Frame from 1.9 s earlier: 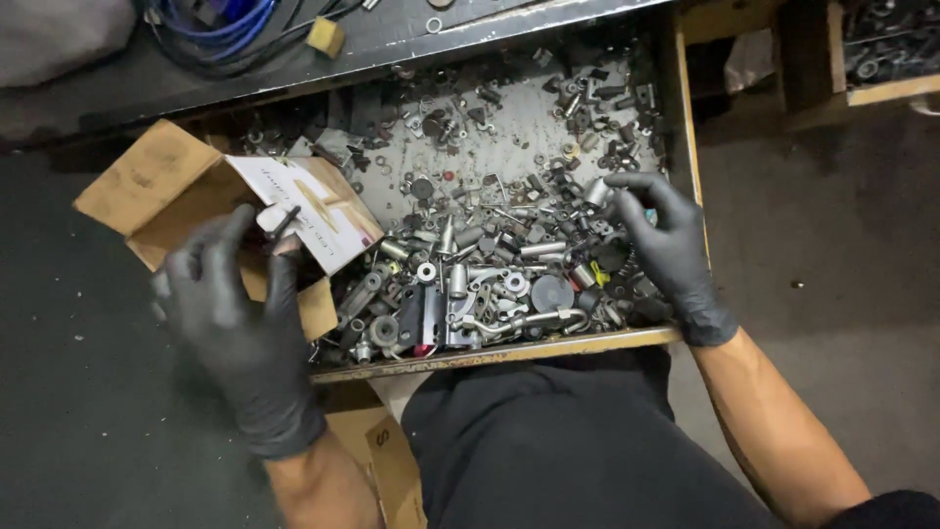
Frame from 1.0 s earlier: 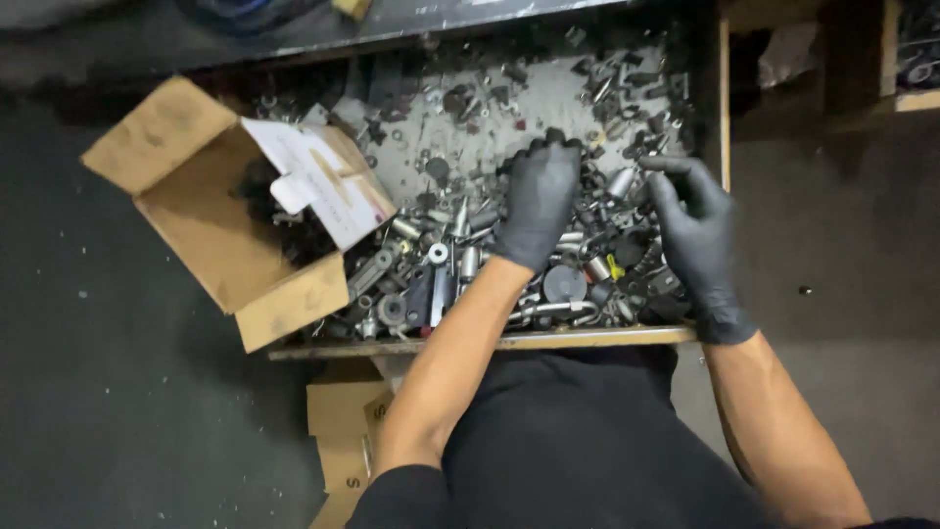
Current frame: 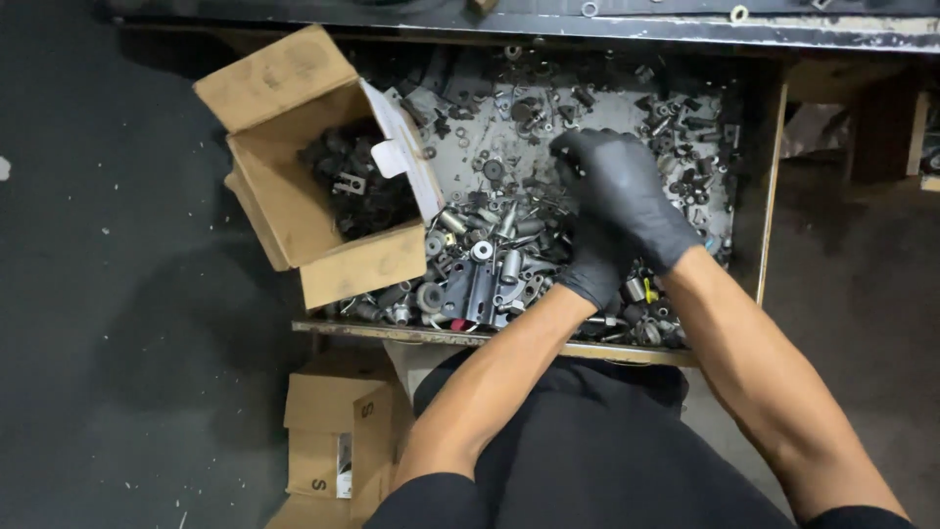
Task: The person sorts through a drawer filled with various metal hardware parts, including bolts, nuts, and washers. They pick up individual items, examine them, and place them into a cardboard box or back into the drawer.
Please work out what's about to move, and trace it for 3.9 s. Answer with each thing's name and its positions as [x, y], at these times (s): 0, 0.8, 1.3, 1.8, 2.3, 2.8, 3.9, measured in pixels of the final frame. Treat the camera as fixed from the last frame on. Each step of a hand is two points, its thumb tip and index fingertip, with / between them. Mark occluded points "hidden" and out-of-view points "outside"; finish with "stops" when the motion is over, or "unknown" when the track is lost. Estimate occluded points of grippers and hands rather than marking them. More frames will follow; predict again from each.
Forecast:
left hand: [624, 222]/[634, 211] [530, 297]/[549, 288] [513, 308]/[528, 293] [487, 312]/[498, 292] [485, 304]/[493, 285] [478, 287]/[488, 268] [523, 331]/[527, 317]
right hand: [556, 166]/[556, 152] [520, 196]/[506, 198] [512, 133]/[514, 116] [389, 108]/[379, 92] [481, 212]/[482, 206] [492, 215]/[493, 203] [533, 340]/[534, 308]

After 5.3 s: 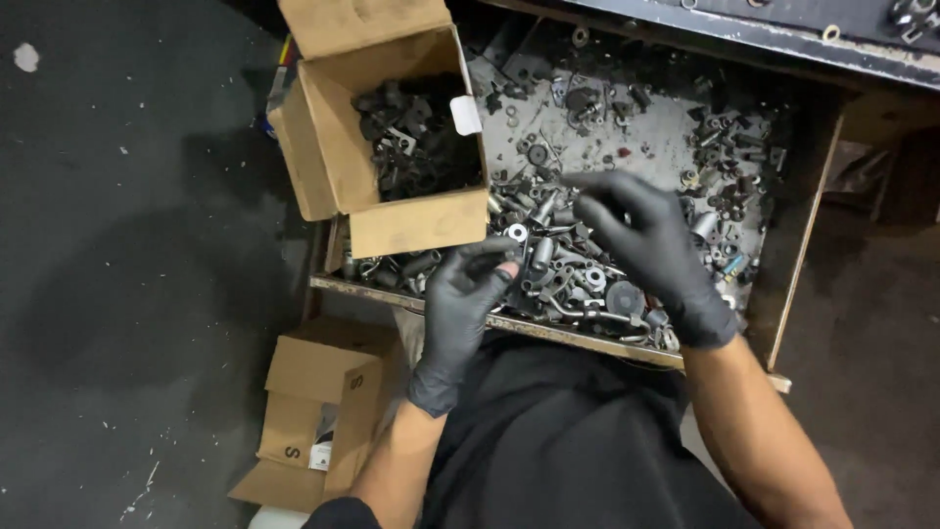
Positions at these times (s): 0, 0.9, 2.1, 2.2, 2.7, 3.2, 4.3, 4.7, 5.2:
small steel nut: [513, 256] [510, 275] [662, 231] [673, 228] hidden hidden hidden [675, 278] [689, 275]
left hand: [523, 263]/[508, 238] [514, 280]/[509, 258] [675, 226]/[683, 244] [664, 213]/[685, 244] [659, 243]/[665, 243] [679, 230]/[701, 235] [721, 278]/[713, 232] [707, 292]/[687, 272] [700, 291]/[688, 275]
right hand: [565, 202]/[557, 180] [500, 187]/[501, 170] [783, 227]/[794, 208] outside outside [875, 209]/outside [717, 267]/[723, 256] [722, 275]/[731, 264] [712, 287]/[707, 280]

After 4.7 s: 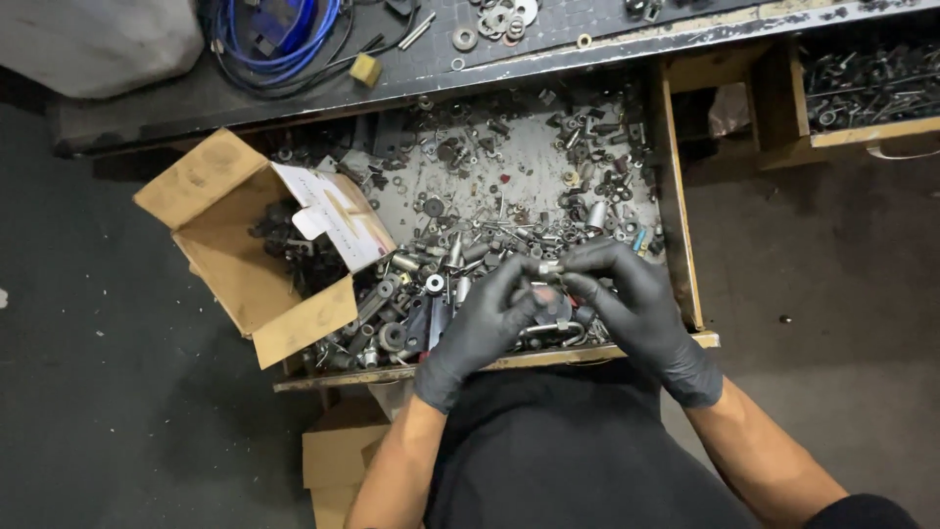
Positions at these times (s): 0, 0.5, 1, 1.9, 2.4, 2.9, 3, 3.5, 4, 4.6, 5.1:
small steel nut: [535, 288] [538, 284] hidden hidden [491, 291] [515, 303] [517, 305] [546, 317] [548, 314] [528, 324] hidden
short steel bolt: [555, 278] [554, 284] [550, 285] [570, 268] [549, 288] [531, 311] [533, 313] [559, 318] [558, 314] [539, 321] [542, 322]
left hand: [560, 293]/[549, 277] [546, 297]/[544, 283] [536, 268]/[539, 310] [434, 304]/[450, 308] [494, 311]/[506, 241] [509, 315]/[514, 240] [512, 312]/[511, 240] [554, 326]/[544, 301] [565, 329]/[551, 272] [542, 335]/[529, 321] [467, 309]/[461, 339]
right hand: [567, 274]/[570, 262] [566, 287]/[563, 280] [558, 303]/[562, 295] [566, 276]/[570, 252] [549, 317]/[559, 292] [534, 334]/[538, 310] [539, 333]/[541, 310] [568, 327]/[567, 312] [569, 323]/[571, 309] [554, 316]/[547, 314] [517, 323]/[510, 317]

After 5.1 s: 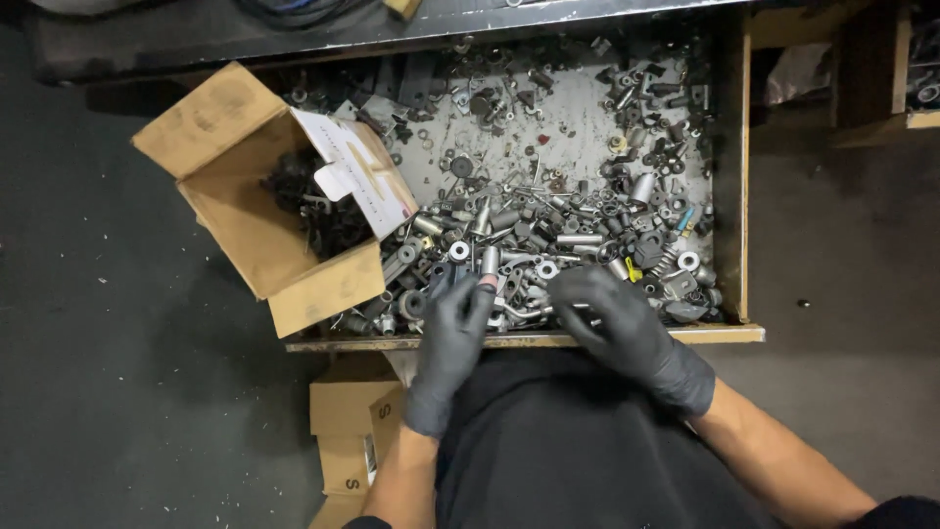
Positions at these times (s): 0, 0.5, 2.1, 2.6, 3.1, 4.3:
short steel bolt: [580, 307] [599, 229] hidden hidden hidden hidden
left hand: [496, 285]/[486, 316] [503, 264]/[475, 227] [568, 250]/[577, 212] [573, 260]/[574, 227] [547, 239]/[578, 228] [586, 249]/[599, 238]
right hand: [552, 306]/[546, 300] [594, 236]/[599, 226] unknown

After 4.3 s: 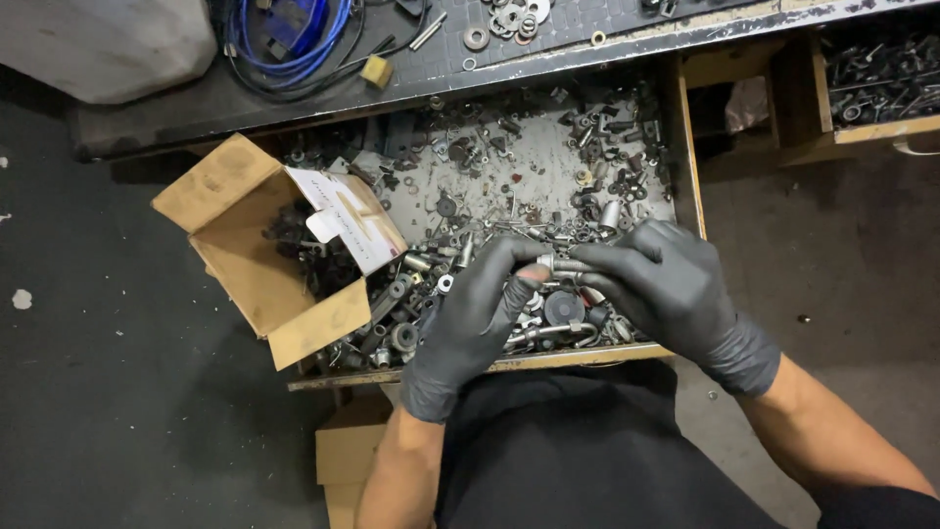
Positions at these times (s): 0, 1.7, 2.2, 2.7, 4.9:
silver flanged nut: [546, 266] [755, 100] hidden hidden hidden
long steel bolt: [573, 266] [785, 71] hidden hidden hidden
left hand: [539, 265]/[552, 257] [533, 243]/[536, 239] [465, 294]/[448, 279] [519, 192]/[500, 158] [600, 216]/[615, 173]
right hand: [588, 274]/[577, 253] [783, 61]/[795, 64] unknown

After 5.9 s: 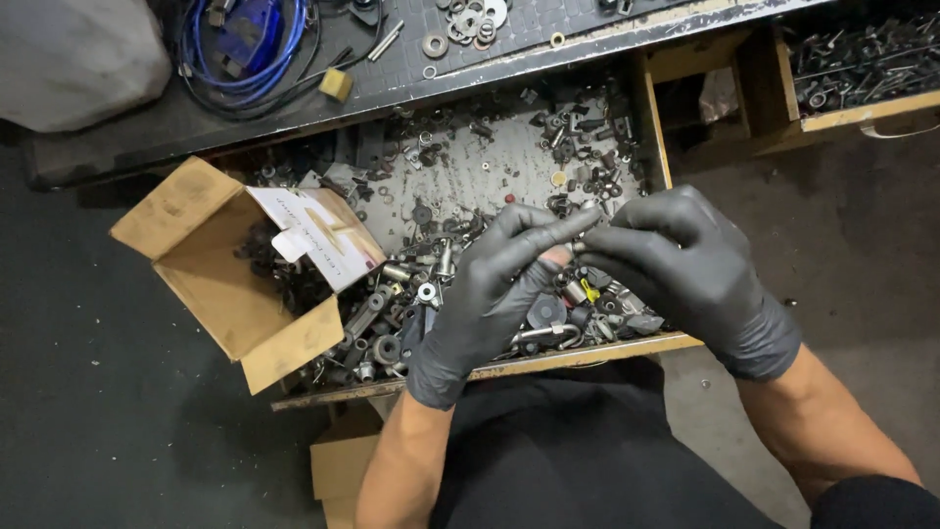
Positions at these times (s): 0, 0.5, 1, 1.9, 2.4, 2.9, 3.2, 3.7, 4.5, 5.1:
thick silver nut: hidden hidden hidden hidden hidden hidden hidden [542, 167] [560, 239] [608, 250]
dark cylindrical bushing: hidden hidden hidden hidden hidden hidden hidden hidden [634, 200] [720, 244]
left hand: [562, 262]/[583, 215] [571, 269]/[569, 234] [557, 255]/[552, 243] [501, 263]/[511, 246] [506, 243]/[496, 216] [540, 131]/[543, 108] [540, 131]/[536, 109] [548, 180]/[543, 155] [570, 250]/[559, 213] [614, 262]/[600, 233]
right hand: [587, 258]/[594, 230] [573, 248]/[571, 239] [558, 245]/[559, 231] [575, 234]/[567, 229] outside unknown

